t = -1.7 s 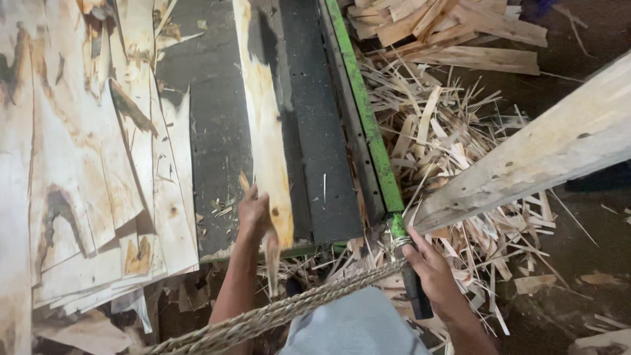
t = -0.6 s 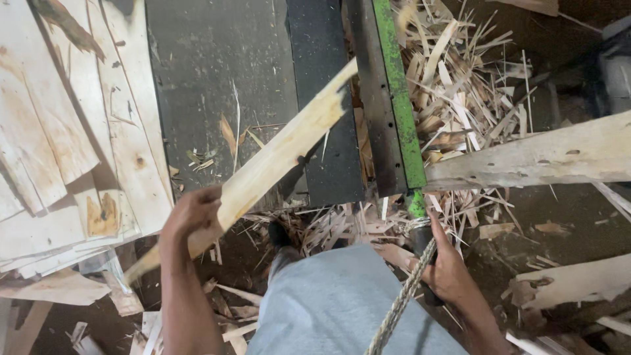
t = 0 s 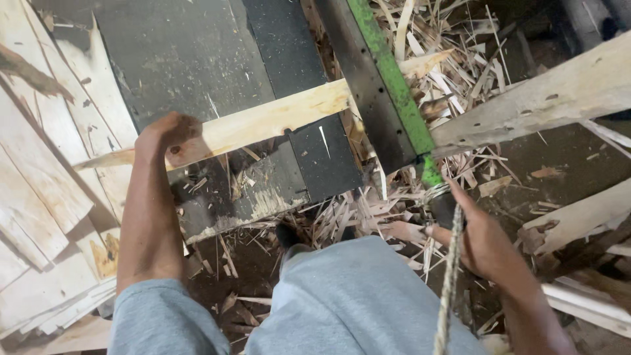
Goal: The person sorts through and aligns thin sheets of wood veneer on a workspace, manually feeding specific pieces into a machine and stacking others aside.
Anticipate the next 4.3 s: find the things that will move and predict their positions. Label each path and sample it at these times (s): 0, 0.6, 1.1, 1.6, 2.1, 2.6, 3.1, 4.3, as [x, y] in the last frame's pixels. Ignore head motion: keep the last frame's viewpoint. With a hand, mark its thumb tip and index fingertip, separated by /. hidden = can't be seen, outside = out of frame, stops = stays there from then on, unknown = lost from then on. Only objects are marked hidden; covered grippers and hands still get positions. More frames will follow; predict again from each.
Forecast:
narrow veneer strip with a small knot: [251, 125] [242, 119] [304, 106] [311, 86] [316, 74] [323, 86] [316, 81] [257, 133]
green cutter blade lever with black handle: [396, 89] [377, 95] [395, 92] [396, 95] [384, 98] [394, 99] [366, 103] [411, 92]
left hand: [196, 131]/[196, 135] [220, 153]/[218, 144] [313, 148]/[298, 121] [308, 122]/[309, 98] [320, 98]/[320, 103] [321, 96]/[322, 106] [319, 113]/[313, 97] [291, 127]/[290, 126]
right hand: [428, 233]/[442, 182] [408, 226]/[409, 201] [422, 233]/[432, 194] [433, 233]/[436, 187] [422, 231]/[423, 188] [422, 224]/[431, 187] [396, 218]/[400, 196] [441, 228]/[449, 200]

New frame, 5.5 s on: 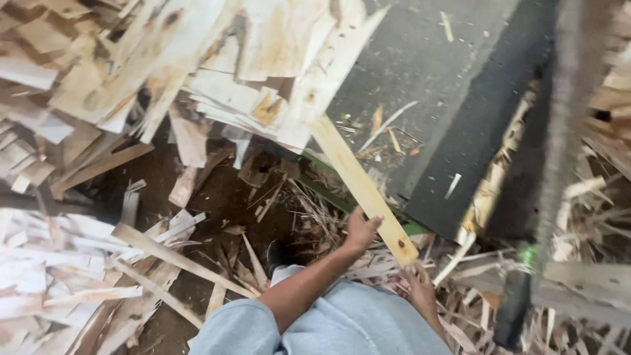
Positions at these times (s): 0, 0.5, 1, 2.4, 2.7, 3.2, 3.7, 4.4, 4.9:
narrow veneer strip with a small knot: [363, 189] [141, 19] hidden outside stops
wide veneer sheet with a red knot: [173, 20] [173, 20] [173, 20] [173, 20] [180, 4] outside [205, 4] [232, 14] outside
left hand: [381, 216]/[377, 207] [100, 41]/[118, 47] [235, 179]/[237, 174] [157, 90]/[156, 74] [162, 74]/[165, 66] [114, 90]/[90, 83] [116, 106]/[113, 102] [136, 96]/[136, 88] [126, 56]/[122, 32]
right hand: [411, 270]/[412, 265] [192, 97]/[194, 86] [247, 164]/[255, 151] [250, 126]/[268, 122] [190, 65]/[211, 70] [176, 42]/[184, 34] [200, 40]/[218, 32] [242, 63]/[265, 55] [166, 60]/[189, 36]

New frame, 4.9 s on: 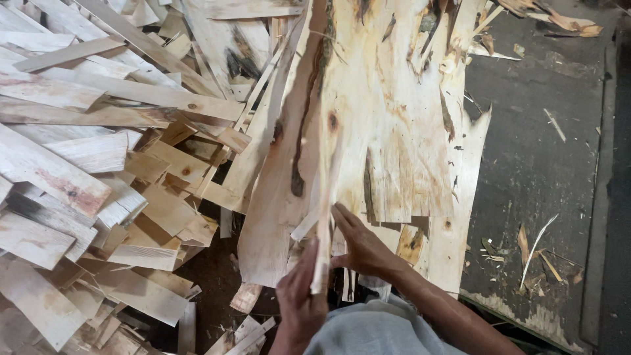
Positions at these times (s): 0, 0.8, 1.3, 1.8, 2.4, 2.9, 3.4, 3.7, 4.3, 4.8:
wide veneer sheet with a red knot: [333, 122] [407, 156] [404, 159] [391, 166] [389, 164] [390, 167] [393, 162] [401, 160] [431, 130] [423, 121]
veneer sheet with a long dark bark scar: [296, 148] [296, 148] [296, 148] [290, 159] [301, 151] [298, 160] [288, 154] [291, 143] [303, 136] [302, 152]
left hand: [323, 264]/[318, 239] [318, 223]/[296, 205] [340, 235]/[329, 234] [337, 220]/[336, 227] [332, 221]/[330, 230] [304, 217]/[304, 223] [301, 225]/[302, 232] [306, 218]/[305, 227] [312, 217]/[309, 219] [309, 255]/[308, 255]
right hand: [328, 236]/[338, 198] [372, 266]/[361, 266] [409, 288]/[382, 270] [349, 223]/[352, 202] [343, 219]/[349, 197] [341, 221]/[348, 197] [326, 224]/[345, 190] [346, 214]/[353, 179] [436, 164]/[432, 162] [414, 152]/[414, 152]

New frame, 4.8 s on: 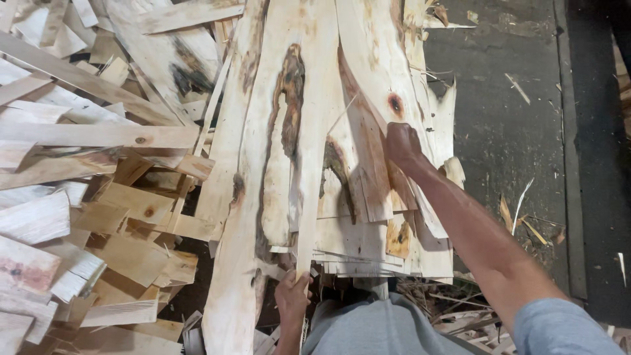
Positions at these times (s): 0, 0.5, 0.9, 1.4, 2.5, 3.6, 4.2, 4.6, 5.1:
wide veneer sheet with a red knot: [393, 101] [442, 89] [473, 65] [507, 170] [620, 224] outside outside outside outside
veneer sheet with a long dark bark scar: [268, 173] [249, 164] [250, 155] [280, 150] stops
left hand: [306, 271]/[306, 271] [274, 244]/[278, 248] [293, 250]/[274, 235] [390, 292]/[384, 275] [475, 335]/[469, 321] [524, 312]/[516, 318] [524, 268]/[512, 265] [523, 266]/[507, 255] [527, 269]/[508, 254]
right hand: [391, 135]/[391, 135] [468, 130]/[466, 118] [542, 112]/[540, 98] [544, 245]/[542, 241] [575, 316]/[565, 306] outside outside outside outside

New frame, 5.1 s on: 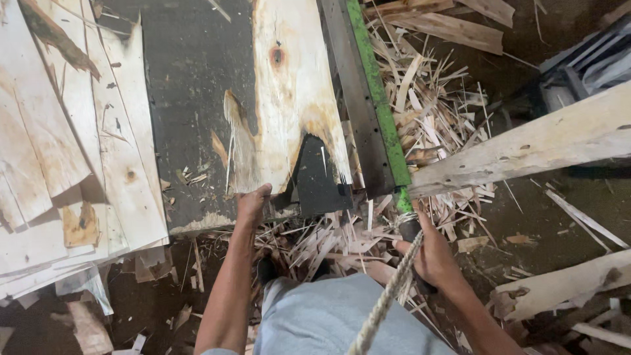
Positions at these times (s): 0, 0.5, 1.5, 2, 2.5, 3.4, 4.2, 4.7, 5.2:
green cutter blade lever with black handle: [381, 106] [365, 121] [376, 125] [392, 120] stops
wide veneer sheet with a red knot: [286, 59] [289, 58] [256, 101] [266, 106] [272, 106] [275, 115] [295, 73] [287, 141] [299, 141]
left hand: [268, 185]/[259, 176] [270, 184]/[265, 180] [248, 247]/[263, 252] [292, 228]/[296, 231] [301, 221]/[305, 225] [306, 232]/[299, 236] [265, 148]/[266, 123] [265, 197]/[257, 164] [266, 196]/[254, 160]
right hand: [397, 245]/[409, 216] [374, 240]/[381, 224] [391, 232]/[390, 222] [318, 219]/[312, 224] [329, 235]/[326, 242] [306, 217]/[311, 209] [277, 253]/[292, 215] [327, 238]/[347, 210] [312, 242]/[333, 228]

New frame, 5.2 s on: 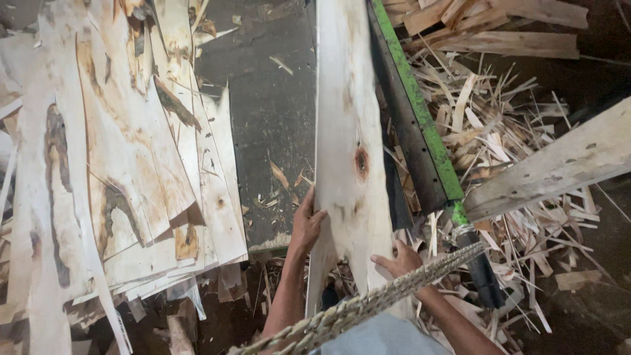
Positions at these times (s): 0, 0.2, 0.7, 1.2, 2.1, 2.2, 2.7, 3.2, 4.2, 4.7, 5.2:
wide veneer sheet with a red knot: [353, 161] [371, 157] [356, 170] [352, 166] [299, 178] [305, 168] [310, 174] [285, 202] [248, 184] [282, 116] [339, 165]
left hand: [326, 208]/[314, 178] [335, 207]/[332, 171] [308, 200]/[305, 176] [295, 202]/[295, 173] [235, 236]/[231, 205] [247, 223]/[236, 196] [260, 208]/[256, 190] [234, 249]/[234, 230] [204, 239]/[194, 215] [242, 188]/[229, 165] [316, 208]/[313, 195]
right hand: [372, 256]/[393, 244] [366, 258]/[380, 246] [352, 263]/[371, 249] [348, 264]/[366, 246] [308, 264]/[309, 264] [320, 252]/[321, 250] [342, 228]/[348, 221] [340, 168]/[348, 158] [506, 73]/[507, 64] [364, 212]/[363, 197] [414, 251]/[439, 227]

